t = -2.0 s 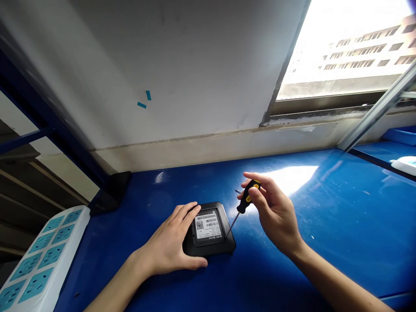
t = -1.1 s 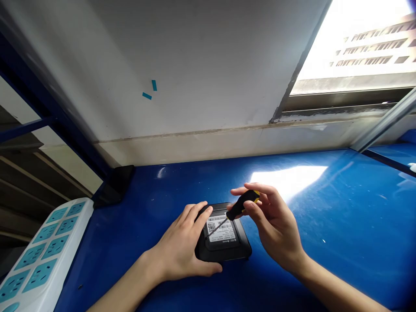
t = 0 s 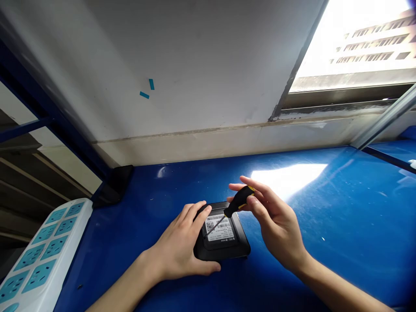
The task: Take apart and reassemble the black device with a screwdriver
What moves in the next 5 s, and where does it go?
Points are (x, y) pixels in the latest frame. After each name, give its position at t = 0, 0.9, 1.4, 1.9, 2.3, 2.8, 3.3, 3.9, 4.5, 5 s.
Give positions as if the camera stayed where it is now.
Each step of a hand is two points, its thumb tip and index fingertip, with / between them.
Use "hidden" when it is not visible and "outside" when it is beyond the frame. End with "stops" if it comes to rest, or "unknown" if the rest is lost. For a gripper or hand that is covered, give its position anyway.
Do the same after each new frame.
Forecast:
black and yellow screwdriver: (233, 207) (233, 208) (234, 209) (234, 207) (233, 206) (233, 206) (233, 206) (234, 207) (235, 204) (260, 209)
right hand: (249, 196)/(240, 178) (245, 197)/(240, 183) (247, 197)/(240, 186) (248, 195)/(239, 183) (252, 194)/(240, 183) (249, 194)/(239, 179) (244, 195)/(239, 180) (248, 195)/(239, 180) (247, 193)/(244, 176) (242, 181)/(242, 179)

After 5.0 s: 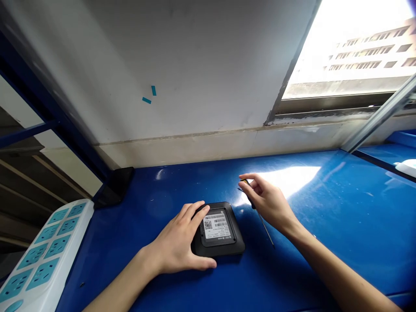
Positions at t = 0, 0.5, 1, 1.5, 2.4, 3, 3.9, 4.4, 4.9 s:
black and yellow screwdriver: (255, 208) (240, 199) (247, 214) stops
small blue-handled screwdriver: hidden hidden (262, 203) (273, 194) (258, 221) (256, 226) (268, 234) (269, 209) (266, 208)
left hand: (216, 269)/(213, 208) (215, 269)/(211, 207) (216, 273)/(209, 207) (216, 272)/(209, 208) (214, 266)/(207, 207) (214, 265)/(208, 209) (210, 261)/(206, 208) (208, 260)/(206, 208) (206, 261)/(206, 208)
right hand: (239, 181)/(238, 180) (231, 195)/(231, 192) (263, 195)/(267, 194) (280, 197)/(284, 196) (268, 208)/(261, 197) (264, 221)/(260, 210) (282, 236)/(281, 232) (285, 209)/(274, 205) (280, 205)/(267, 202)

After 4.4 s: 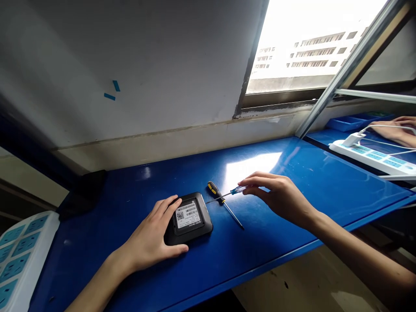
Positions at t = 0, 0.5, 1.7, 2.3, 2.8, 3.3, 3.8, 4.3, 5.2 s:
small blue-handled screwdriver: (233, 192) (230, 191) (230, 196) (241, 187) (231, 193) stops
left hand: (186, 245)/(183, 200) (185, 246)/(183, 200) (184, 246)/(182, 199) (185, 248)/(182, 199) (187, 249)/(183, 197) (187, 247)/(181, 196) (187, 246)/(182, 195) (186, 253)/(184, 196) (186, 254)/(183, 197)
right hand: (244, 189)/(237, 188) (240, 187)/(231, 186) (238, 194)/(233, 195) (246, 192)/(251, 195) (228, 185)/(230, 184) (197, 196)/(198, 192) (196, 190)/(199, 196) (198, 194)/(197, 196) (195, 190)/(202, 195)

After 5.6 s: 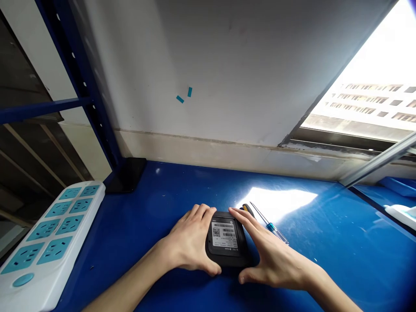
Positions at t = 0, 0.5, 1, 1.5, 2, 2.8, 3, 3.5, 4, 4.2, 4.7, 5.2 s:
black device cover with white label: (226, 237) (227, 238) (249, 231) (240, 233) (238, 235) (234, 205) (235, 206) (230, 200) (231, 196) (228, 193) (221, 190) (219, 194)
black device shell with green circuit board: hidden hidden (213, 239) (175, 235) (180, 238) stops
left hand: (217, 276)/(219, 212) (214, 276)/(214, 207) (205, 273)/(209, 207) (159, 256)/(176, 203) (177, 262)/(188, 200) (231, 229)/(246, 187) (231, 228)/(249, 189) (234, 226)/(231, 174) (240, 221)/(227, 168) (238, 216)/(224, 165) (221, 205)/(211, 164) (213, 212)/(212, 173)
right hand: (241, 281)/(230, 211) (243, 272)/(236, 207) (261, 265)/(263, 202) (254, 266)/(252, 204) (253, 267)/(248, 203) (237, 231)/(238, 176) (236, 232)/(240, 178) (231, 236)/(243, 176) (226, 230)/(236, 173) (226, 227)/(233, 171) (226, 215)/(229, 166) (227, 218)/(226, 169)

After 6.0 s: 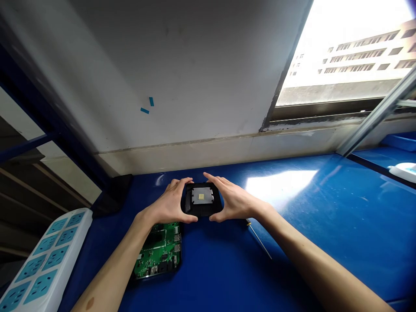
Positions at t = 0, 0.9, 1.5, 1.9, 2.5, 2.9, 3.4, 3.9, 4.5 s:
black device cover with white label: (202, 198) (202, 197) (203, 204) (203, 203) (202, 199) (202, 204) (203, 201) (206, 196) (216, 247)
left hand: (196, 221)/(195, 180) (195, 219)/(194, 182) (198, 227)/(195, 189) (198, 226)/(196, 187) (197, 221)/(194, 180) (197, 227)/(195, 186) (199, 224)/(197, 182) (202, 218)/(195, 171) (213, 291)/(212, 220)
right hand: (213, 219)/(203, 173) (211, 220)/(206, 166) (212, 225)/(204, 179) (212, 224)/(204, 177) (211, 220)/(205, 172) (211, 224)/(204, 176) (212, 221)/(203, 174) (217, 219)/(214, 164) (234, 287)/(216, 212)

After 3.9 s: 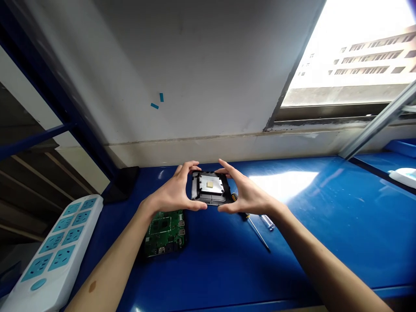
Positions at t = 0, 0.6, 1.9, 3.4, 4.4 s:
black and yellow screwdriver: (247, 217) (247, 217) (243, 195) (231, 202) (234, 201)
black device cover with white label: (211, 188) (217, 235) (219, 235) stops
left hand: (206, 207)/(201, 165) (214, 272)/(214, 211) (217, 270)/(211, 211) (217, 270)/(216, 212) (216, 269)/(215, 211)
right hand: (220, 209)/(220, 160) (233, 270)/(218, 204) (243, 193)/(253, 176) (228, 197)/(233, 185) (240, 197)/(236, 186)

